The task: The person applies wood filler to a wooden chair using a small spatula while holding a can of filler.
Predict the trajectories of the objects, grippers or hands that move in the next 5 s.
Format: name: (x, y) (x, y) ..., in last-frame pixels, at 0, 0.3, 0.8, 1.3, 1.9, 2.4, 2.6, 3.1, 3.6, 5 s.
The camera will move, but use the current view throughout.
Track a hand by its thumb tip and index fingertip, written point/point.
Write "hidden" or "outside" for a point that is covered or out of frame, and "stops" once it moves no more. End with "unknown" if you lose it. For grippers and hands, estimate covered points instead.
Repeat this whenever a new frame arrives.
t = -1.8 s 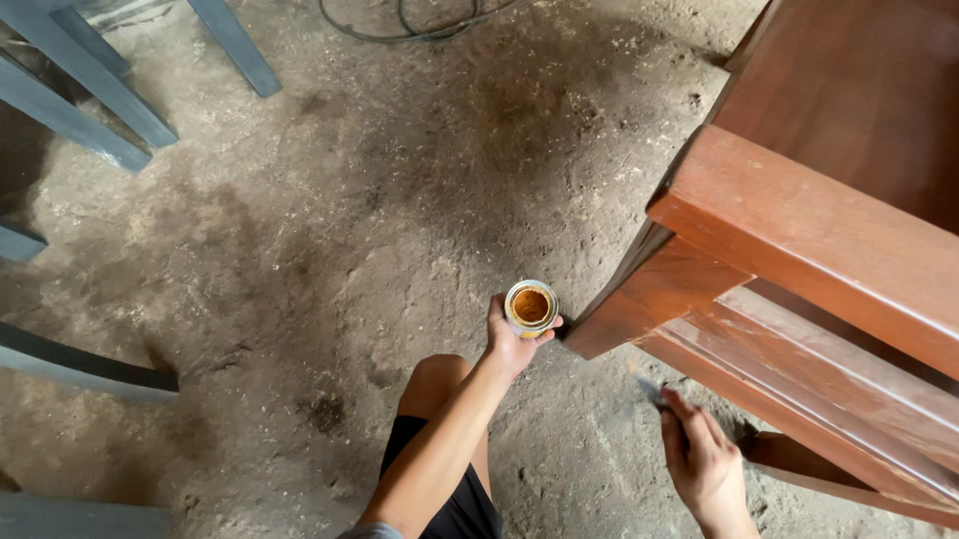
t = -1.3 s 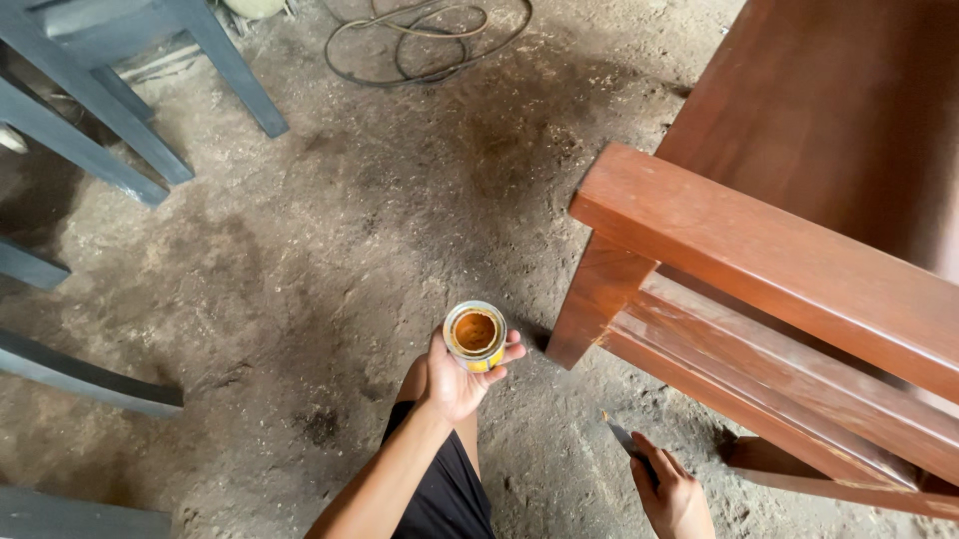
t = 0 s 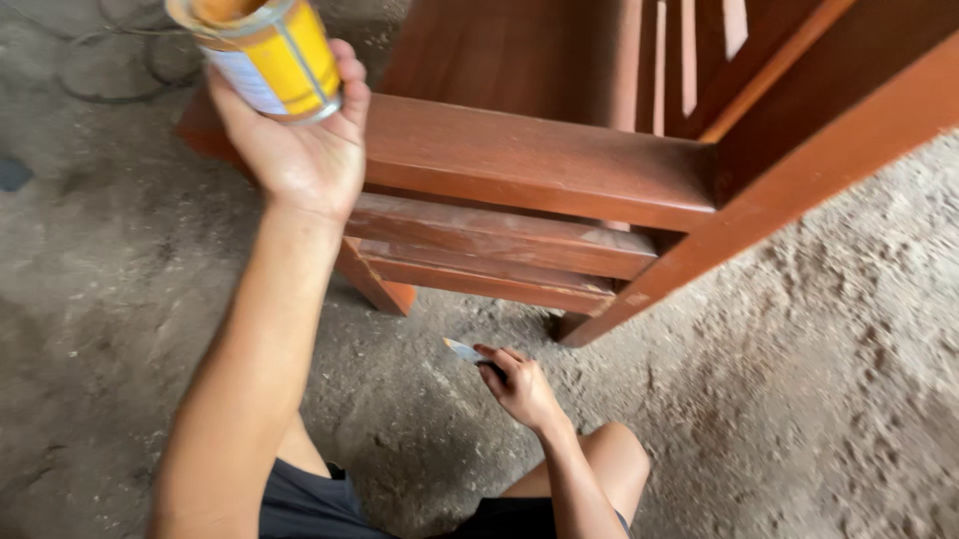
yellow can of wood filler: (264, 45) (267, 50) (261, 29) (271, 27) (282, 38) (288, 39) (288, 43) (288, 45) (283, 43) (431, 403)
small metal spatula with black grip: (479, 359) (476, 361) (477, 356) (562, 348) (664, 281) (661, 282) (660, 282) (664, 285) (668, 286) (556, 365)
left hand: (206, 56)/(288, 28) (203, 48)/(277, 17) (198, 37)/(269, 2) (196, 30)/(275, 3) (214, 42)/(290, 23) (233, 37)/(296, 26) (236, 38)/(297, 25) (224, 49)/(293, 29) (230, 47)/(289, 31) (411, 372)/(459, 392)
right hand: (482, 370)/(476, 346) (477, 370)/(472, 348) (477, 363)/(473, 342) (551, 332)/(551, 319) (655, 290)/(671, 273) (655, 297)/(670, 275) (654, 296)/(668, 275) (660, 300)/(674, 276) (658, 302)/(670, 278) (557, 378)/(568, 355)

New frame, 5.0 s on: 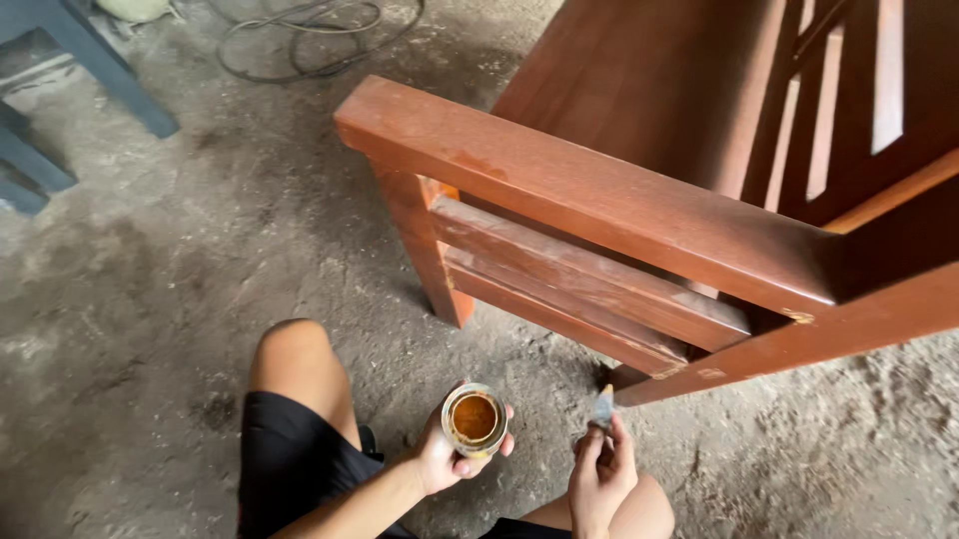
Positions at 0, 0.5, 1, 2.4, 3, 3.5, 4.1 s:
yellow can of wood filler: (474, 421) (463, 400) (475, 419) (429, 354) (442, 355) stops
small metal spatula with black grip: (602, 419) (602, 410) (678, 352) (526, 355) (516, 336) (507, 313) (511, 317)
left hand: (461, 384)/(504, 418) (452, 364)/(495, 392) (464, 366)/(502, 397) (407, 330)/(443, 342) (411, 331)/(445, 333) stops
right hand: (600, 432)/(617, 413) (601, 419)/(606, 402) (690, 357)/(693, 361) (519, 365)/(511, 356) (521, 349)/(513, 331) (519, 329)/(504, 305) (509, 326)/(498, 309)

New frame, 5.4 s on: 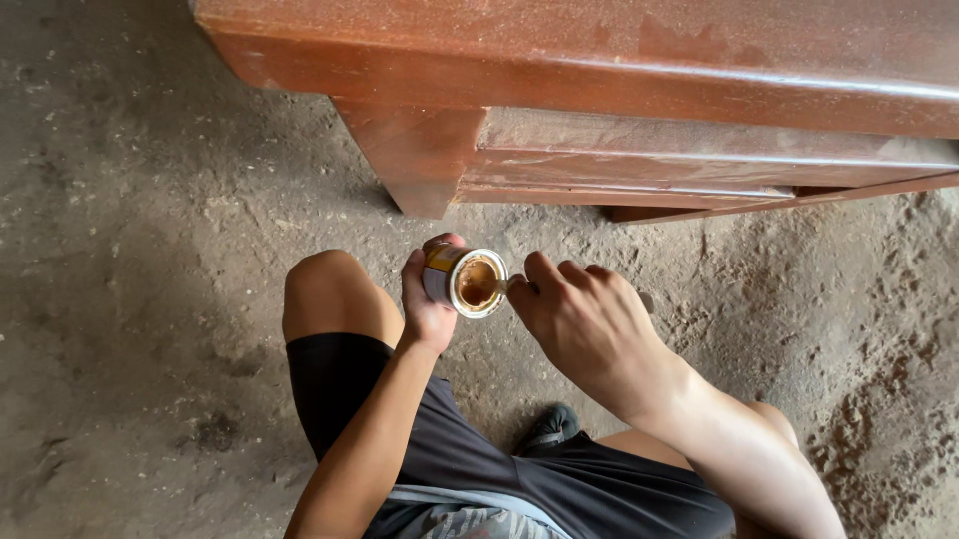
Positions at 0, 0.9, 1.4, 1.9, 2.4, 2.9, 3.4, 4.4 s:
yellow can of wood filler: (466, 280) (471, 264) (446, 266) (448, 274) (447, 275) (445, 275) stops
small metal spatula with black grip: (524, 289) (548, 285) (565, 246) (554, 223) (551, 225) (530, 223) (526, 248) (568, 233)
left hand: (412, 251)/(450, 241) (425, 250)/(462, 234) (402, 251)/(443, 244) (402, 255)/(446, 242) (402, 257)/(445, 244) (400, 258)/(444, 244) (399, 257)/(443, 243) (392, 261)/(438, 244)
right hand: (531, 297)/(528, 290) (554, 298)/(544, 276) (568, 265)/(552, 244) (544, 236)/(527, 213) (543, 233)/(523, 210) (534, 246)/(513, 213) (537, 259)/(513, 229) (561, 242)/(536, 217)

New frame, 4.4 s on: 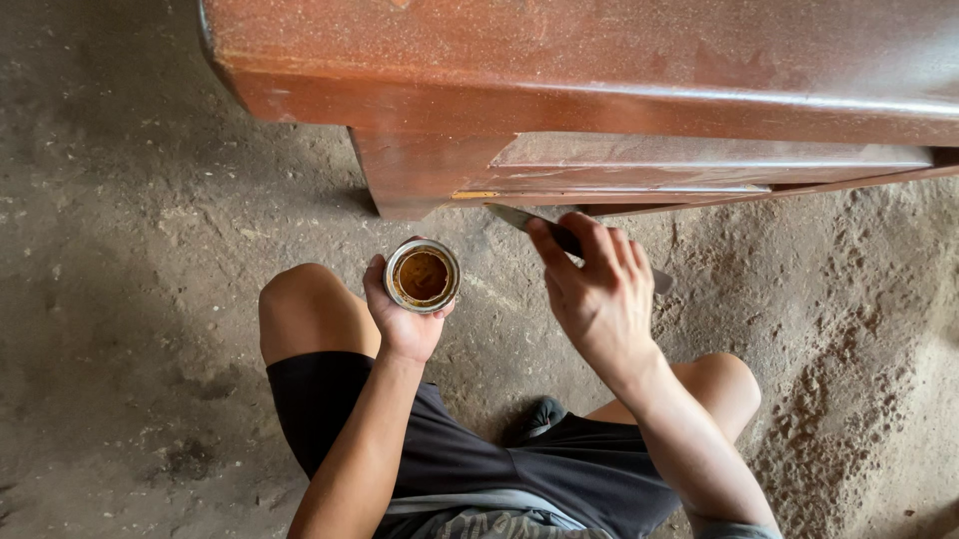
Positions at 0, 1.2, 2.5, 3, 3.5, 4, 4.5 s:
small metal spatula with black grip: (563, 238) (590, 226) (538, 235) (578, 216) (538, 230) (573, 223) (563, 234)
right hand: (554, 246)/(532, 222) (580, 236)/(558, 211) (534, 247)/(503, 214) (594, 224)/(580, 205) (542, 233)/(533, 220) (559, 227)/(551, 213) (552, 237)/(534, 218)

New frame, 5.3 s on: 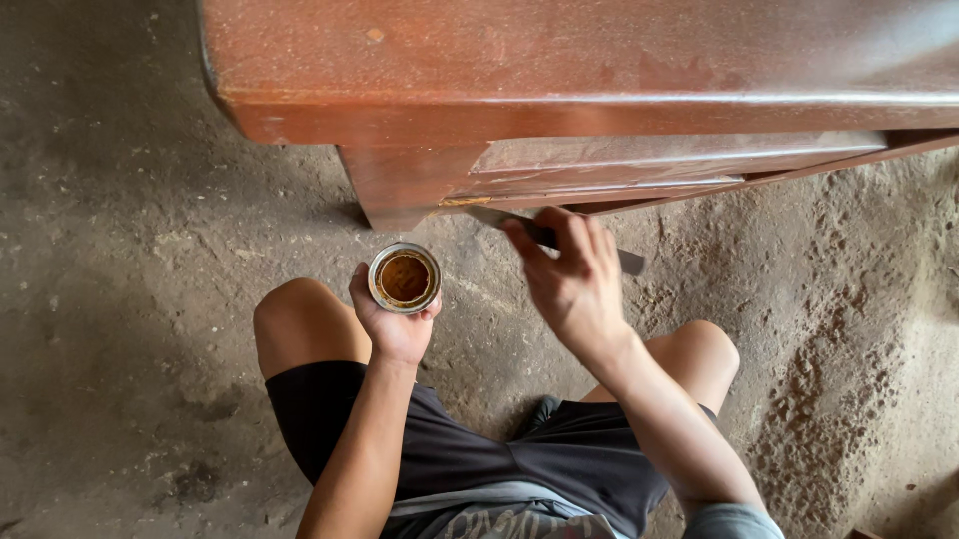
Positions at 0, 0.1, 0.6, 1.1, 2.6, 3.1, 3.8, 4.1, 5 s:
yellow can of wood filler: (403, 279) (403, 279) (408, 281) (401, 279) (423, 285) (423, 289) (428, 286) stops
small metal spatula with black grip: (545, 237) (522, 224) (560, 218) (523, 225) (571, 253) (572, 223) (561, 226) (561, 238) (585, 223)
left hand: (357, 265)/(408, 263) (356, 265)/(408, 264) (361, 266)/(408, 260) (355, 267)/(404, 256) (369, 265)/(408, 253) (370, 267)/(410, 255) (374, 264)/(416, 254) stops
right hand: (530, 242)/(508, 221) (511, 239)/(486, 217) (545, 227)/(527, 207) (533, 235)/(523, 216) (565, 267)/(551, 250) (563, 232)/(542, 216) (553, 230)/(537, 216) (542, 239)/(535, 226) (577, 230)/(550, 212)

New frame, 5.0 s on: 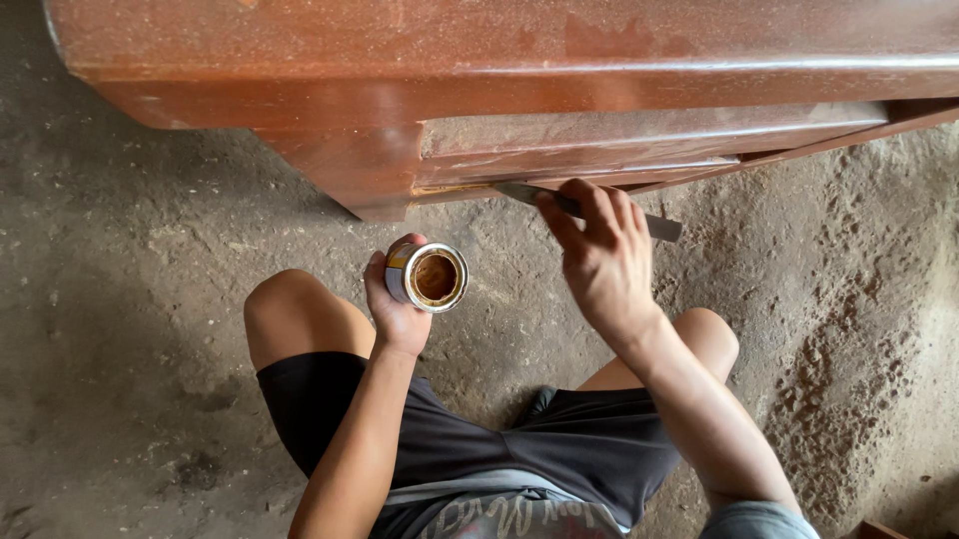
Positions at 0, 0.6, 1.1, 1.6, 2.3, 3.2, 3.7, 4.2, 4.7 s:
yellow can of wood filler: (427, 275) (431, 276) (414, 272) (399, 276) (374, 278) (441, 277) (472, 288) (463, 288) (452, 281)
small metal spatula with black grip: (575, 207) (568, 199) (594, 219) (550, 222) (469, 240) (578, 308) (537, 294) (537, 305) (573, 228)
left hand: (374, 256)/(413, 243) (375, 255)/(416, 243) (366, 255)/(409, 241) (350, 266)/(394, 248) (328, 268)/(389, 258) (404, 248)/(439, 244) (430, 252)/(464, 251) (420, 252)/(456, 252) (407, 255)/(447, 255)
right hand: (568, 213)/(539, 196) (552, 211)/(526, 190) (589, 233)/(561, 205) (539, 223)/(540, 220) (467, 250)/(471, 237) (589, 330)/(583, 303) (547, 308)/(541, 291) (543, 316)/(535, 300) (565, 239)/(554, 223)

